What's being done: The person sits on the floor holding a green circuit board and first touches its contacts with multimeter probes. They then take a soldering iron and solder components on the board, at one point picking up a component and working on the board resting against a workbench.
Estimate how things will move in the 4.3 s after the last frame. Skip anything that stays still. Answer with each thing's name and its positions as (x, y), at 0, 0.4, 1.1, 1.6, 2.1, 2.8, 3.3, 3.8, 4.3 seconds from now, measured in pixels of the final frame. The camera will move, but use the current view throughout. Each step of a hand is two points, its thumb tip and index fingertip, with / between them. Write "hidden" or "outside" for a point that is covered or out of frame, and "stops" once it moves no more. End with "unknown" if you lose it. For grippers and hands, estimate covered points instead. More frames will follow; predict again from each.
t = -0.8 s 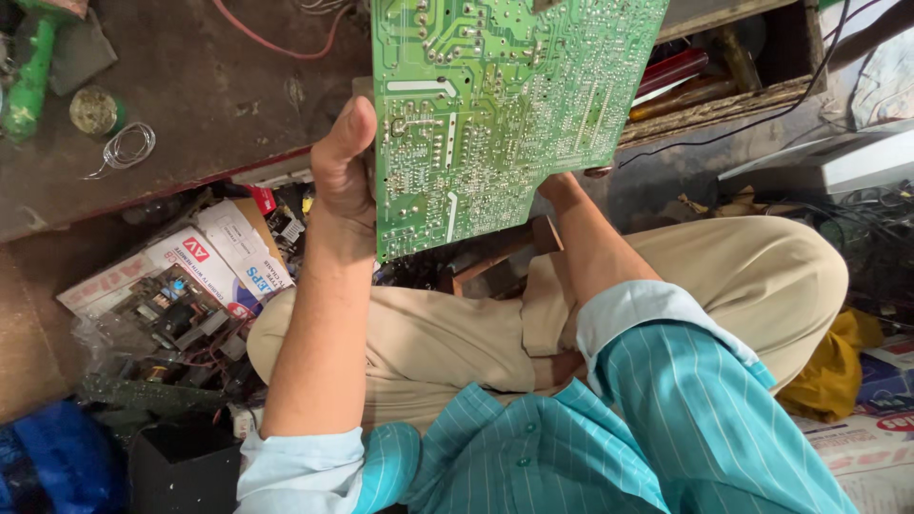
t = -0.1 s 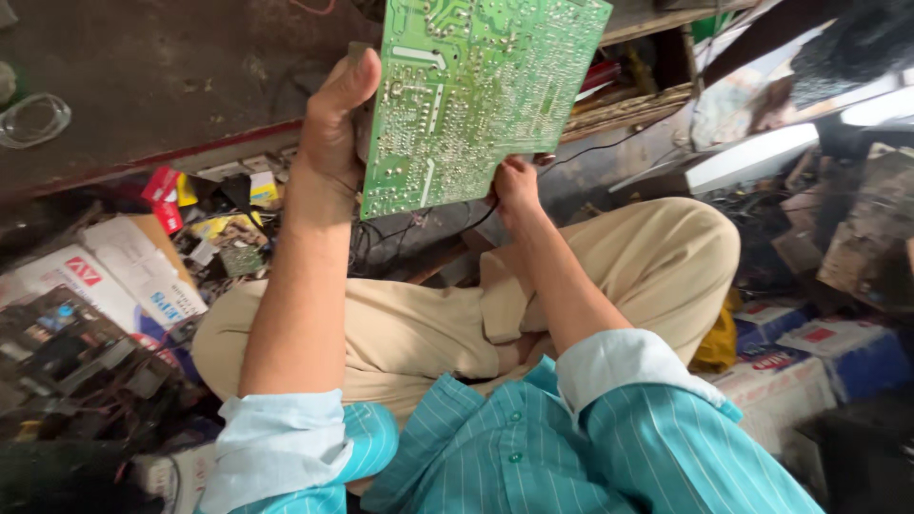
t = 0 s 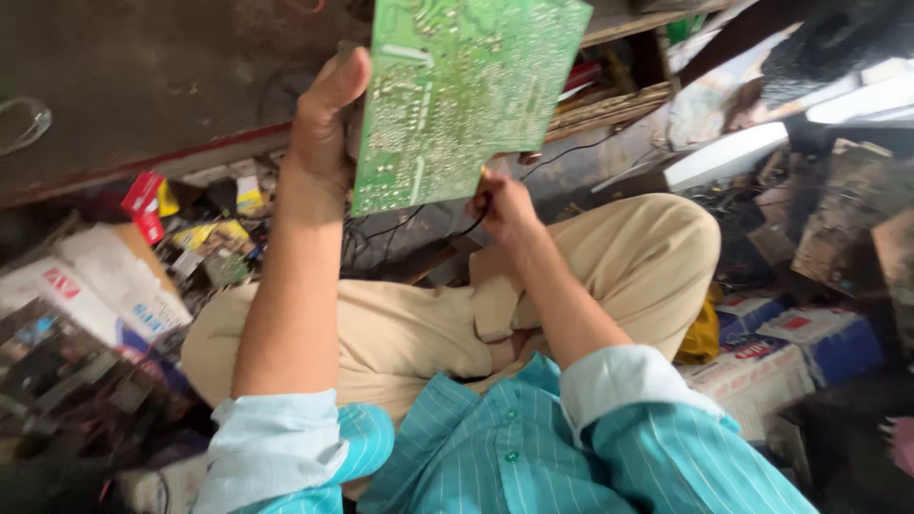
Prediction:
green circuit board: (460, 86) (440, 93) (438, 90) (465, 71) (458, 69) (454, 56) (446, 77) (447, 77) (457, 77)
yellow-handled soldering iron: (486, 174) (567, 209) (581, 171) (555, 158) (516, 161) (503, 170) (499, 175) stops
left hand: (353, 59)/(403, 62) (337, 61)/(390, 75) (338, 70)/(387, 76) (341, 53)/(398, 54) (339, 45)/(387, 69) (335, 55)/(395, 39) (338, 62)/(396, 60) (344, 80)/(393, 56) (365, 86)/(405, 33)
right hand: (485, 162)/(478, 163) (553, 220)/(531, 222) (581, 208)/(596, 174) (567, 196)/(579, 172) (535, 195)/(539, 170) (522, 201)/(522, 180) (518, 208)/(514, 184) stops

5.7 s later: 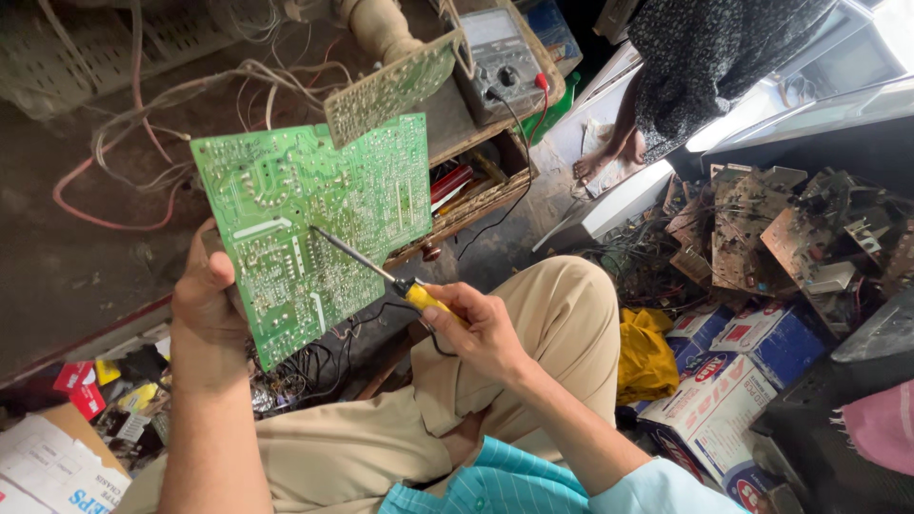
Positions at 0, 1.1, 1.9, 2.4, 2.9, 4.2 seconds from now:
yellow-handled soldering iron: (404, 288) (438, 260) (402, 282) (398, 283) (414, 268) (407, 271)
left hand: (216, 264)/(275, 209) (212, 255)/(264, 208) (211, 259)/(260, 209) (215, 261)/(265, 195) stops
right hand: (430, 312)/(425, 293) (463, 286)/(463, 262) (429, 301)/(417, 282) (422, 303)/(410, 284) (441, 295)/(437, 275) (445, 303)/(427, 287)

